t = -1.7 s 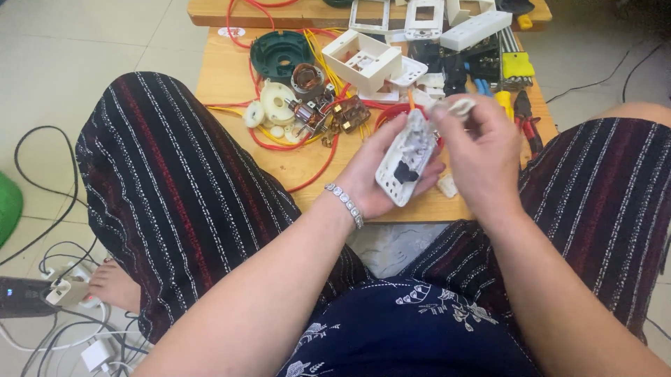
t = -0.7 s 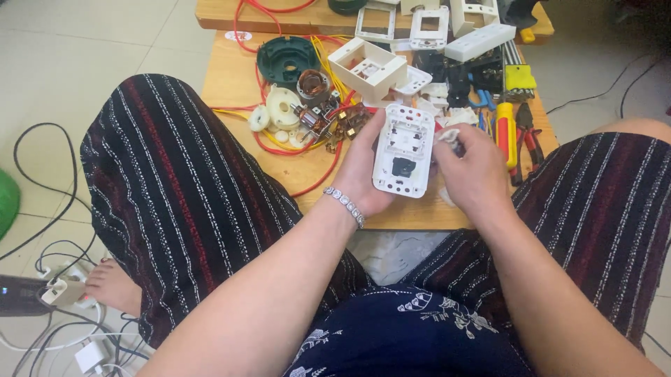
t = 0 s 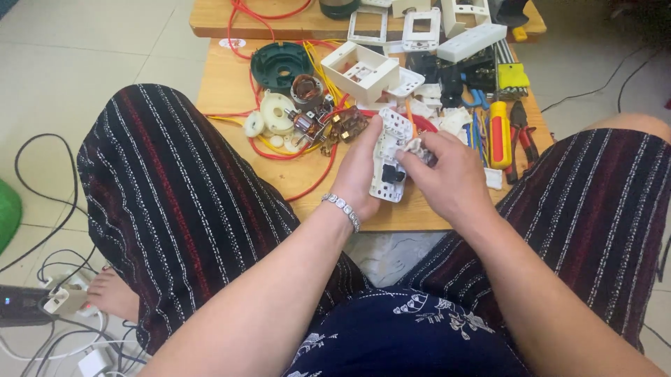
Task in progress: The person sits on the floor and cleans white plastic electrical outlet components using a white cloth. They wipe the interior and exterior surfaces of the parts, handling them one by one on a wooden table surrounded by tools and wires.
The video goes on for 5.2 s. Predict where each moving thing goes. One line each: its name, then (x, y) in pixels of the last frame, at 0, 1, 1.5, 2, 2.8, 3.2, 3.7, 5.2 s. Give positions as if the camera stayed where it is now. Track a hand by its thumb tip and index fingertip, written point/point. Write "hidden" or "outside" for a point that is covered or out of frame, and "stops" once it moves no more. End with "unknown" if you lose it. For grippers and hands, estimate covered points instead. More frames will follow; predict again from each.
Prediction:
white outlet plate with black socket: (391, 156) (389, 154) (413, 131) (390, 149) (397, 159) (384, 148) (297, 116) (307, 86)
crumpled white cloth: (417, 150) (413, 150) (415, 163) (426, 147) (409, 149) (455, 124) (455, 132) (448, 130)
left hand: (377, 115)/(393, 127) (377, 107)/(394, 119) (413, 123)/(424, 108) (372, 104)/(398, 115) (398, 119)/(403, 127) (367, 103)/(393, 117) (278, 87)/(273, 88) (296, 87)/(275, 53)
right hand: (404, 157)/(413, 156) (403, 160)/(405, 139) (411, 151)/(413, 156) (429, 134)/(433, 141) (403, 157)/(403, 152) (467, 110)/(472, 123) (462, 118)/(465, 130) (459, 127)/(448, 127)

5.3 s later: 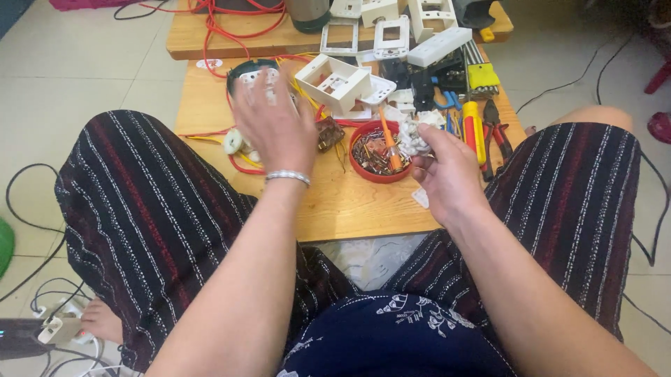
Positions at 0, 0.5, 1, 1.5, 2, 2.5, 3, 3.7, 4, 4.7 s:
crumpled white cloth: (417, 134) (415, 137) (424, 129) (441, 126) (422, 130) (421, 131) (405, 122) (409, 133) (399, 131) (395, 137)
white plastic outlet box: (332, 83) (332, 80) (342, 64) (395, 107) (375, 112) (371, 161) (391, 170) (395, 178) stops
left hand: (300, 102)/(284, 70) (344, 117)/(334, 84) (353, 111)/(346, 97) (405, 161)/(400, 135) (360, 118)/(310, 70) (364, 161)/(333, 127) (387, 170)/(361, 136) (390, 178)/(368, 140) stops
right hand: (426, 130)/(419, 130) (419, 125)/(419, 134) (431, 118)/(430, 126) (453, 116)/(439, 116) (432, 123)/(417, 119) (436, 119)/(435, 123) (419, 132)/(417, 107) (405, 143)/(413, 124) (395, 152)/(409, 117) (400, 151)/(392, 138)

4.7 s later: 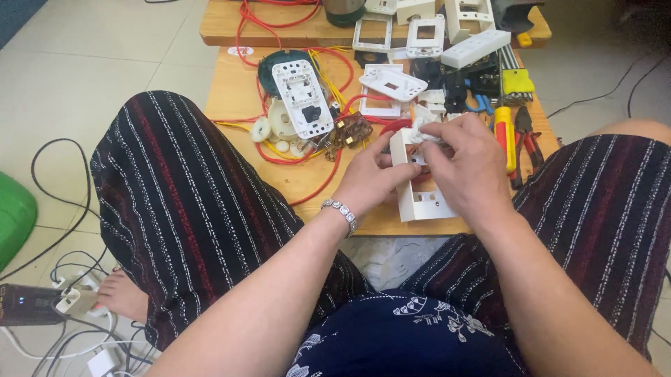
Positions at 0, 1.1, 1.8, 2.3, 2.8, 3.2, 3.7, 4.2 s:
crumpled white cloth: (425, 131) (430, 137) (453, 135) (449, 134) (419, 141) (453, 134) (461, 131) (431, 139)
white plastic outlet box: (421, 175) (432, 185) (425, 178) (420, 175) (422, 176) (416, 156) (416, 155) (419, 199)
left hand: (419, 172)/(392, 139) (428, 179)/(408, 142) (424, 177)/(402, 136) (421, 173)/(397, 135) (430, 177)/(410, 157) (417, 161)/(396, 141) (417, 161)/(392, 134) (437, 168)/(418, 166)
right hand: (429, 146)/(422, 133) (430, 144)/(429, 129) (454, 138)/(457, 129) (444, 140)/(450, 132) (417, 147)/(414, 127) (453, 137)/(450, 126) (456, 130)/(455, 120) (427, 143)/(420, 127)

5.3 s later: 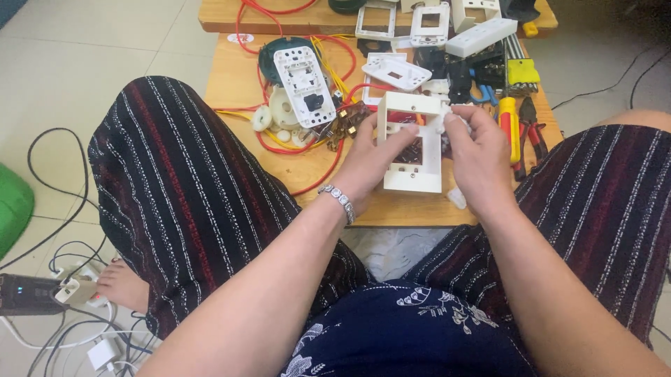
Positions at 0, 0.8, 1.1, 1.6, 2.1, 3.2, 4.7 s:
crumpled white cloth: (451, 120) (420, 141) (434, 125) (436, 134) (420, 140) (417, 141) (449, 115)
white plastic outlet box: (412, 142) (378, 125) (406, 141) (397, 139) (380, 127) (384, 127) (410, 162)
left hand: (421, 123)/(387, 114) (377, 91)/(348, 88) (417, 111)/(386, 101) (393, 105)/(369, 104) (368, 94)/(343, 98) (383, 91)/(355, 87) (411, 134)/(404, 154)
right hand: (455, 118)/(449, 112) (410, 145)/(415, 135) (438, 125)/(437, 117) (427, 134)/(426, 126) (414, 143)/(415, 135) (411, 144)/(407, 139) (446, 121)/(447, 111)

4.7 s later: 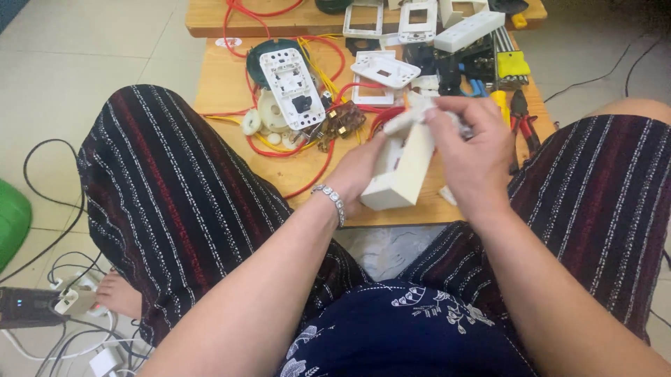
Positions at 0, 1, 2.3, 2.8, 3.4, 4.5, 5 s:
crumpled white cloth: (435, 111) (440, 105) (429, 112) (419, 114) (449, 112) hidden hidden
white plastic outlet box: (401, 160) (409, 166) (402, 138) (400, 137) (418, 143) (409, 149) (404, 147)
left hand: (398, 132)/(394, 152) (390, 131)/(387, 153) (417, 150)/(404, 105) (416, 149)/(403, 107) (419, 167)/(422, 116) (423, 170)/(414, 126) (422, 166)/(410, 126)
right hand: (433, 117)/(432, 107) (454, 110)/(448, 100) (434, 108)/(425, 97) (428, 114)/(417, 99) (466, 100)/(452, 89) (441, 112)/(424, 96) (437, 103)/(411, 103)

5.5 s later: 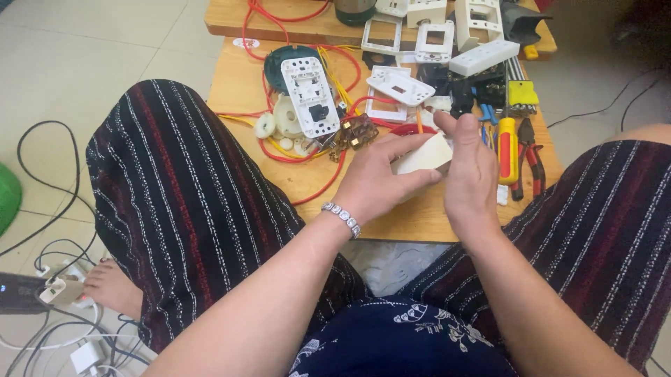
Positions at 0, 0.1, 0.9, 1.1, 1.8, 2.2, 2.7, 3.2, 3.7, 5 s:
crumpled white cloth: hidden hidden (466, 148) (465, 151) (450, 172) (464, 150) (449, 140) (433, 135) (449, 116) (434, 124)
white plastic outlet box: (424, 158) (419, 158) (431, 168) (434, 165) (418, 162) (394, 162) (400, 160) (395, 157) (404, 170) (394, 171)
left hand: (435, 178)/(428, 138) (434, 178)/(426, 139) (447, 179)/(435, 135) (450, 177)/(446, 130) (435, 161)/(414, 135) (382, 109)/(386, 118) (378, 114)/(397, 139) (365, 115)/(384, 135) (385, 125)/(403, 143) (386, 126)/(401, 143)
right hand: (480, 121)/(438, 115) (461, 120)/(427, 103) (500, 117)/(463, 140) (497, 127)/(462, 145) (442, 132)/(423, 125) (488, 115)/(465, 134) (454, 104)/(448, 101) (420, 143)/(425, 112) (446, 132)/(455, 106) (432, 140)/(435, 112)

